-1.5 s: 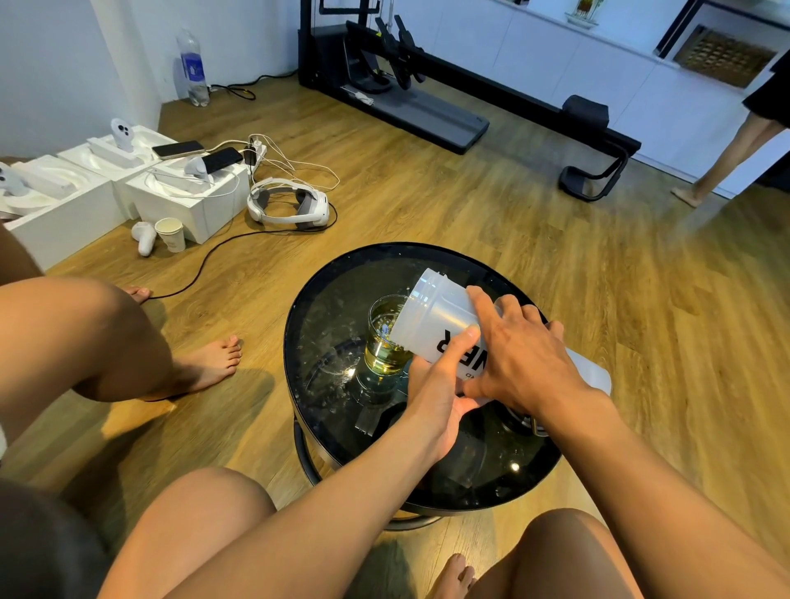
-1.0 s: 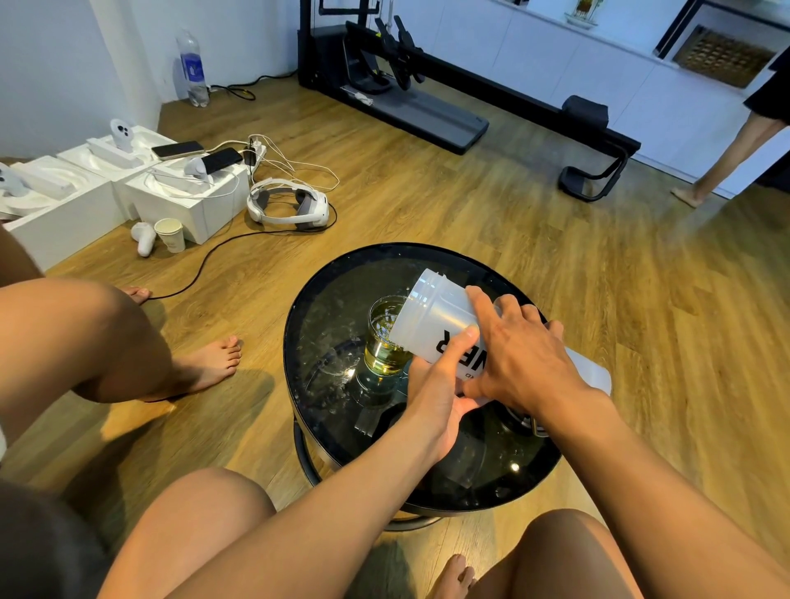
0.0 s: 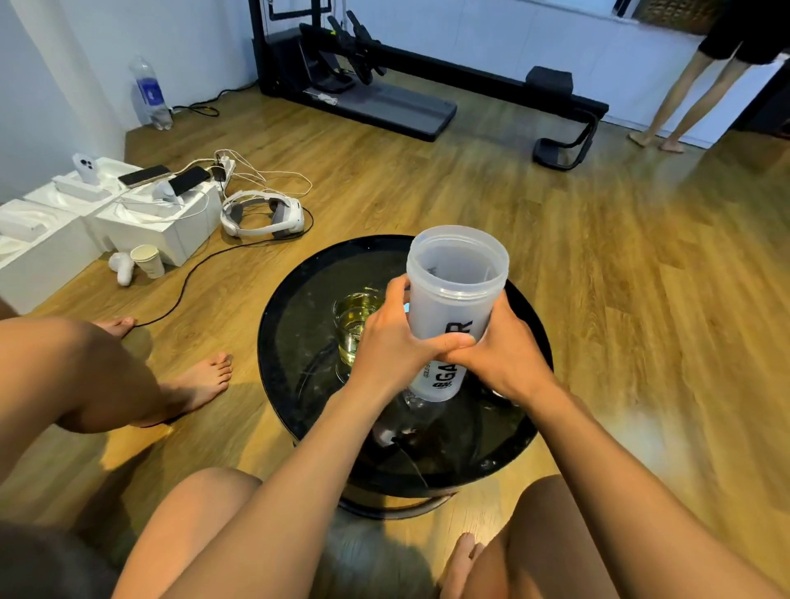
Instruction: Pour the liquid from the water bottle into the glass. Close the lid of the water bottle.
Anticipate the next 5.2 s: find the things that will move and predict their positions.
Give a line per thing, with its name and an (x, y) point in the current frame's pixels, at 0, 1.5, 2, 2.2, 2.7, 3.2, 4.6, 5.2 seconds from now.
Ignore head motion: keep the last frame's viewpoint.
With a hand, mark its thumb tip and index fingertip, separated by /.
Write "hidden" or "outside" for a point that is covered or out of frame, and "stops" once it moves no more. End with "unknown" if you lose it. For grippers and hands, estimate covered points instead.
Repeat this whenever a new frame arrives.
translucent shaker bottle: (449, 319) (445, 336) (445, 336) (445, 336) (449, 346) (454, 349) stops
black bottle lid with gold cap: (499, 390) (518, 360) (583, 262) (502, 260) (463, 273) (470, 276) (472, 293) (469, 287)
left hand: (475, 340)/(422, 280) (515, 391)/(499, 331) (601, 325)/(572, 227) (531, 329)/(482, 228) (484, 357)/(444, 296) (483, 359)/(447, 283) (483, 361)/(453, 283) (499, 360)/(451, 294)
right hand: (427, 354)/(463, 285) (503, 379)/(531, 317) (555, 305)/(582, 190) (482, 309)/(494, 191) (421, 307)/(455, 237) (439, 329)/(435, 246) (444, 331)/(425, 263) (424, 319)/(448, 234)

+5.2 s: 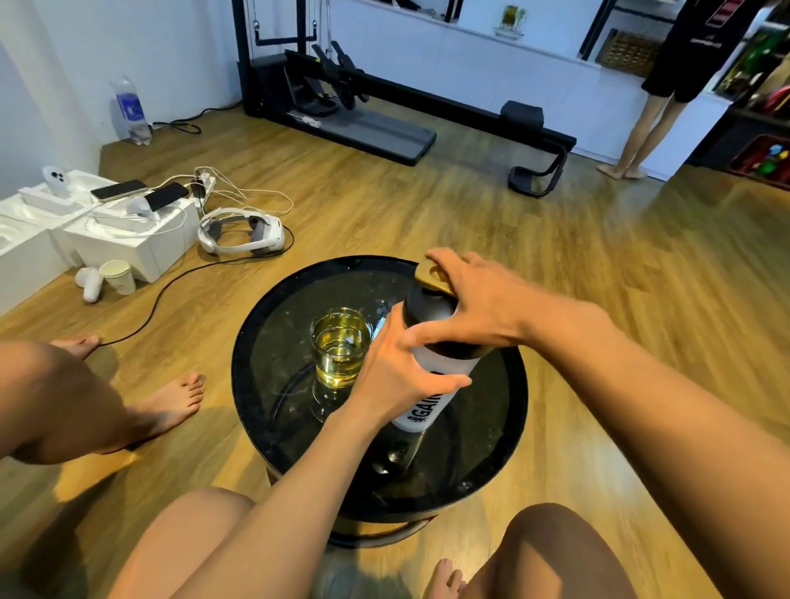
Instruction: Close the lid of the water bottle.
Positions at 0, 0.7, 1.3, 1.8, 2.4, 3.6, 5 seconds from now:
left hand: (474, 381)/(428, 314) (468, 374)/(410, 306) (475, 380)/(414, 323) (472, 371)/(417, 316) (469, 375)/(417, 308) (470, 378)/(416, 310) (466, 373)/(423, 308)
right hand: (400, 340)/(425, 257) (411, 324)/(434, 260) (399, 311)/(446, 261) (425, 344)/(412, 275) (422, 355)/(408, 280) (404, 279)/(412, 269) (408, 284)/(399, 279)

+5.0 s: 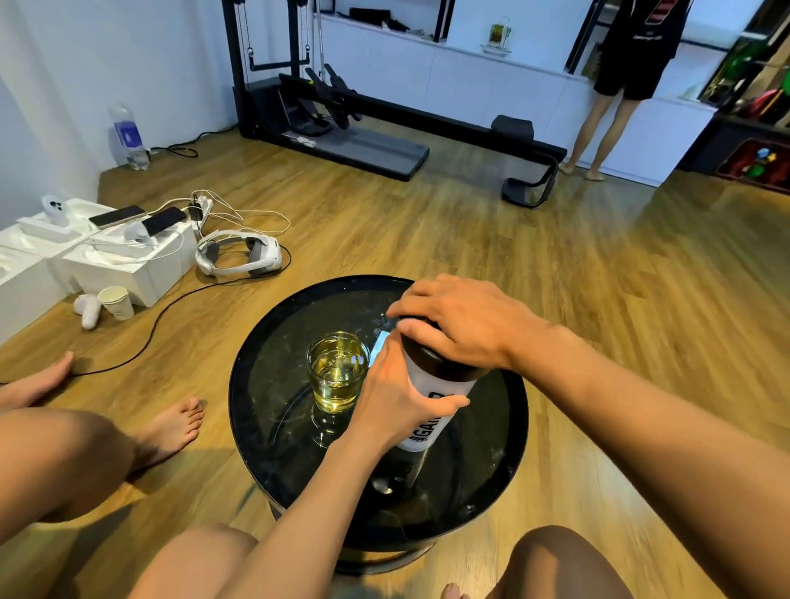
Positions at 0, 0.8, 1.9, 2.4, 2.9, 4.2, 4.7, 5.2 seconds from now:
right hand: (401, 311)/(393, 305) (408, 295)/(403, 289) (387, 312)/(390, 331) (375, 295)/(393, 296) (399, 277)/(396, 300) (396, 299)/(412, 292) (383, 310)/(403, 300) (387, 356)/(387, 326)

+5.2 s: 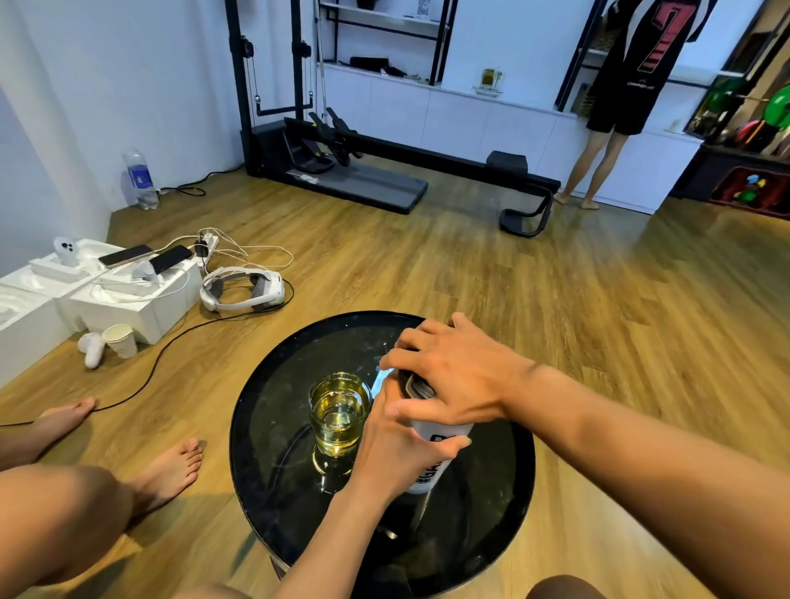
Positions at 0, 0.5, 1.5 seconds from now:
left hand: (467, 442)/(417, 366) (464, 439)/(427, 392) (468, 439)/(411, 386)
right hand: (388, 404)/(388, 371) (379, 381)/(394, 349) (381, 362)/(401, 347)

